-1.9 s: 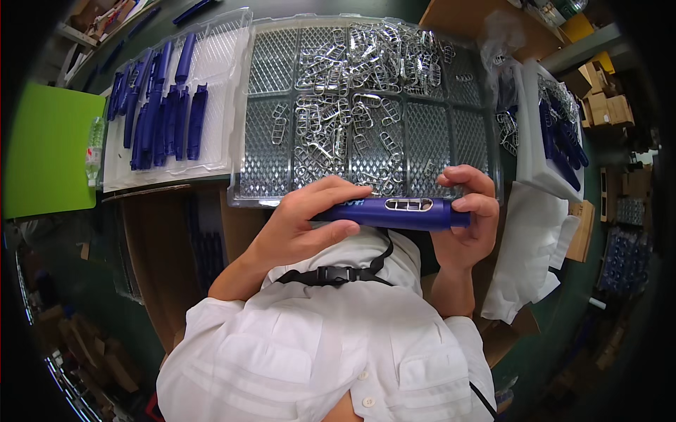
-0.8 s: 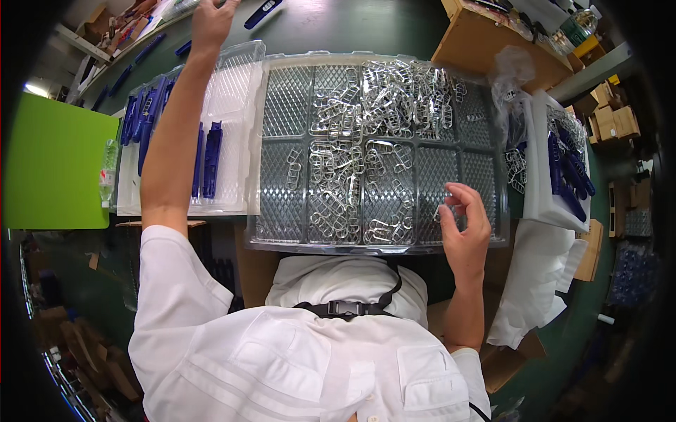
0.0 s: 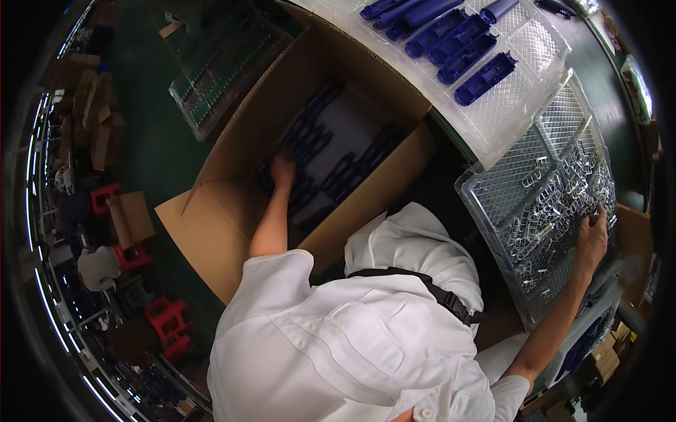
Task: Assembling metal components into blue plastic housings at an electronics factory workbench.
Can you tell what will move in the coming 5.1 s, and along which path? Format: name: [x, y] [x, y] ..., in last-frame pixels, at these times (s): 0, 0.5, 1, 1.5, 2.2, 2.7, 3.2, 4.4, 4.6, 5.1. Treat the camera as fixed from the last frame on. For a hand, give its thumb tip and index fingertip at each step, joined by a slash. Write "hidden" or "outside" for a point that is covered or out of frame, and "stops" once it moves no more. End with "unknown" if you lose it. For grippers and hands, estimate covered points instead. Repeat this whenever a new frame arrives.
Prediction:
blue plastic housing: hidden hidden [299, 134] [510, 209] [557, 271] [536, 284] [540, 290] [548, 297] [547, 306] [602, 199]
chrome oval insert: hidden [575, 253] [569, 256] [549, 296] [548, 301] [556, 302] [540, 296] [553, 306] [555, 308] [610, 207]
left hand: [290, 152]/[288, 148] [320, 146]/[308, 144] [304, 141]/[300, 139] [512, 235]/[514, 217] [547, 300]/[556, 278] [521, 289]/[543, 281] [516, 292]/[533, 292] [538, 302]/[543, 294] [526, 300]/[549, 284] [584, 194]/[602, 174]
right hand: [589, 216]/[600, 204] [584, 255]/[581, 248] [571, 266]/[570, 260] [548, 302]/[558, 293] [546, 309]/[555, 306] [558, 309]/[568, 308] [550, 296]/[556, 299] [552, 295]/[569, 298] [553, 310]/[571, 316] [558, 296]/[571, 294]

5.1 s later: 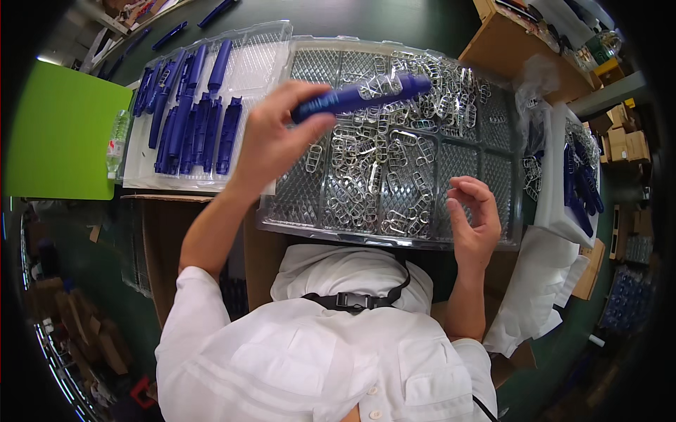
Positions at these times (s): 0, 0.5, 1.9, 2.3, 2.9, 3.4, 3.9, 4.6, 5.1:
blue plastic housing: hidden hidden hidden [200, 247] [382, 236] [384, 235] [392, 231] [404, 241] [378, 184]
chrome oval insert: hidden hidden [441, 187] [429, 191] [385, 239] [381, 238] [395, 235] [423, 233] [401, 185]
left hand: [332, 121]/[329, 86] outside [223, 217]/[217, 219] [189, 249]/[203, 233] [362, 248]/[386, 234] [370, 257]/[384, 239] [385, 240]/[383, 245] [353, 258]/[367, 230] [331, 205]/[339, 170]
right hand: [450, 200]/[460, 185] [444, 165]/[443, 153] [451, 180]/[453, 170] [441, 184]/[441, 175] [404, 235]/[406, 228] [397, 228]/[410, 215] [403, 229]/[424, 209] [434, 234]/[471, 226] [443, 208]/[461, 186]

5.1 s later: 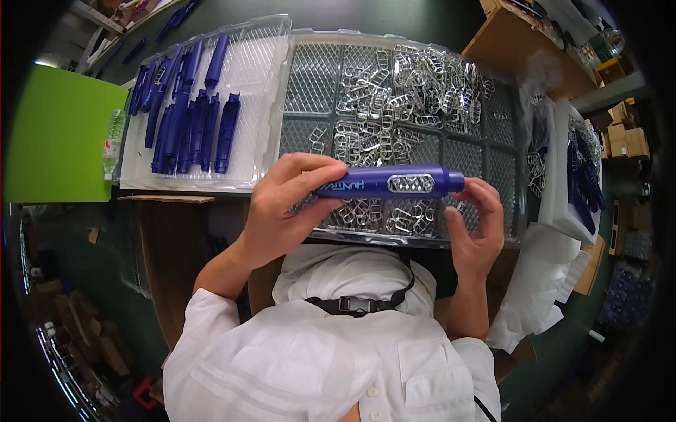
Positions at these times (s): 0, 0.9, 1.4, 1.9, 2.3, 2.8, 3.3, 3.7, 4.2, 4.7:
blue plastic housing: hidden hidden hidden hidden [212, 230] [209, 238] [232, 237] [401, 238] stops
chrome oval insert: hidden hidden hidden [485, 180] [489, 180] [473, 181] [478, 217] [425, 246] [410, 237] [403, 244]
left hand: [338, 204]/[347, 168] [128, 112]/[117, 93] [201, 257]/[200, 253] [221, 217]/[217, 219] [213, 228]/[207, 226] [197, 238]/[212, 217] [226, 249]/[255, 213] [383, 260]/[410, 221] [386, 259]/[416, 230] [395, 259]/[408, 242]
right hand: [451, 207]/[470, 185] [425, 117]/[419, 101] [446, 106]/[443, 97] [493, 186]/[493, 171] [496, 182]/[498, 168] [485, 178]/[484, 160] [488, 215]/[491, 205] [443, 241]/[449, 232] [427, 230]/[430, 223] [425, 224]/[454, 203]

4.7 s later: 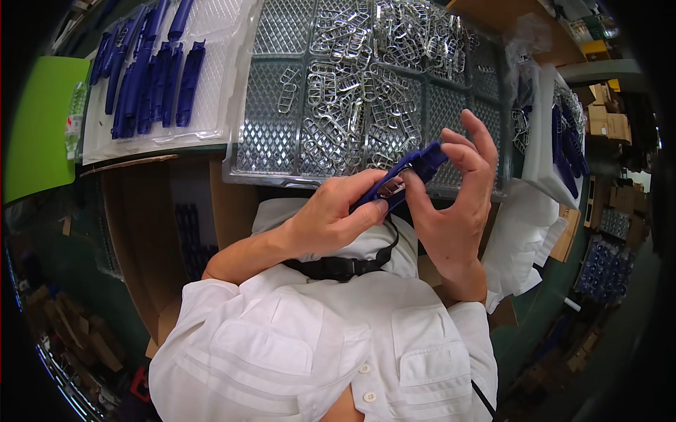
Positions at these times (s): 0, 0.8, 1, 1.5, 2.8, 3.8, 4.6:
blue plastic housing: [393, 183] [398, 179] [413, 196] [380, 124] hidden hidden hidden
blue plastic housing: hidden hidden hidden hidden hidden [192, 217] [388, 169]
chrome oval insert: [393, 187] [419, 186] [426, 186] [409, 128] hidden hidden hidden
chrome oval insert: hidden hidden hidden hidden hidden [465, 133] [423, 158]
left hand: [381, 207]/[395, 188] [381, 186]/[380, 187] [359, 207]/[374, 176] [330, 146]/[339, 98] [71, 187]/[62, 174] [198, 225]/[193, 221] [367, 171]/[397, 150]
right hand: [416, 165]/[451, 139] [404, 174]/[428, 162] [435, 189]/[472, 180] [455, 164]/[475, 143] [452, 55]/[439, 38] [478, 139]/[477, 123] [441, 155]/[450, 141]

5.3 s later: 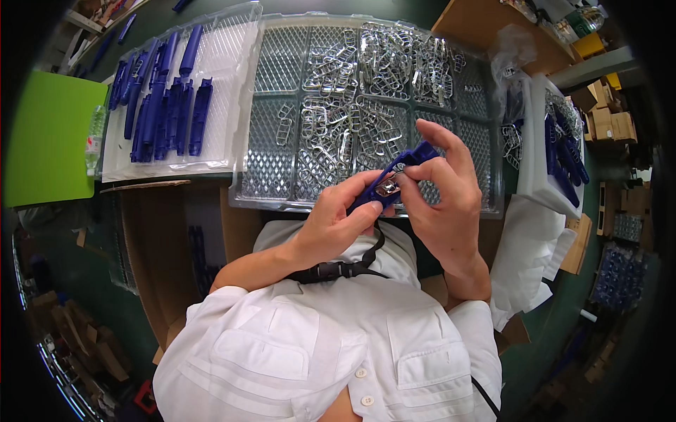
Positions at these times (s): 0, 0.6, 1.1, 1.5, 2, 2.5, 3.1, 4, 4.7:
blue plastic housing: [387, 183] [390, 180] [381, 175] [402, 195] [398, 175] outside outside hidden hidden
chrome oval insert: [389, 185] [393, 180] [408, 182] [422, 185] [426, 172] outside hidden hidden hidden
chrome oval insert: hidden hidden hidden hidden hidden hidden hidden [470, 124] [402, 151]
left hand: [375, 203]/[391, 176] [386, 190]/[386, 199] [378, 183]/[376, 194] [354, 220]/[362, 184] [352, 198]/[354, 155] [318, 14]/outside [184, 16]/[177, 1] [207, 243]/[199, 240] [185, 245]/[184, 239]
right hand: [408, 177]/[414, 175] [395, 179]/[415, 159] [390, 171]/[407, 153] [431, 184]/[461, 170] [441, 167]/[457, 151] [460, 171]/[469, 157] [461, 116]/[462, 109] [461, 122]/[456, 111] [413, 150]/[416, 145]

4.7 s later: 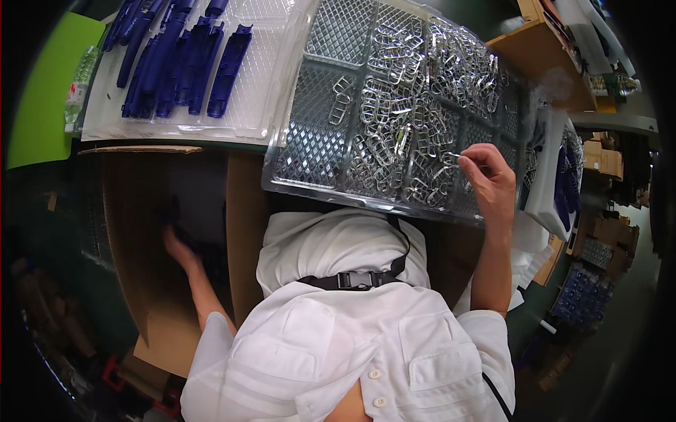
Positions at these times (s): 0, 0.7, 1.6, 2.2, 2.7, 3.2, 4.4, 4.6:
blue plastic housing: [175, 224] [394, 197] [427, 192] [430, 189] [435, 191] [440, 197] outside outside
chrome oval insert: [452, 157] [485, 177] [456, 194] [441, 196] [445, 196] [448, 200] hidden hidden
left hand: [168, 223]/[166, 215] [390, 173]/[419, 184] [419, 214]/[442, 187] [418, 208]/[434, 192] [434, 202]/[424, 212] [436, 209]/[434, 201] outside outside
right hand: [463, 159]/[466, 154] [481, 186]/[486, 157] [468, 192]/[480, 184] [457, 187]/[471, 184] [453, 190]/[478, 174] [460, 194]/[487, 181] [499, 186]/[514, 178] [499, 176]/[512, 164]

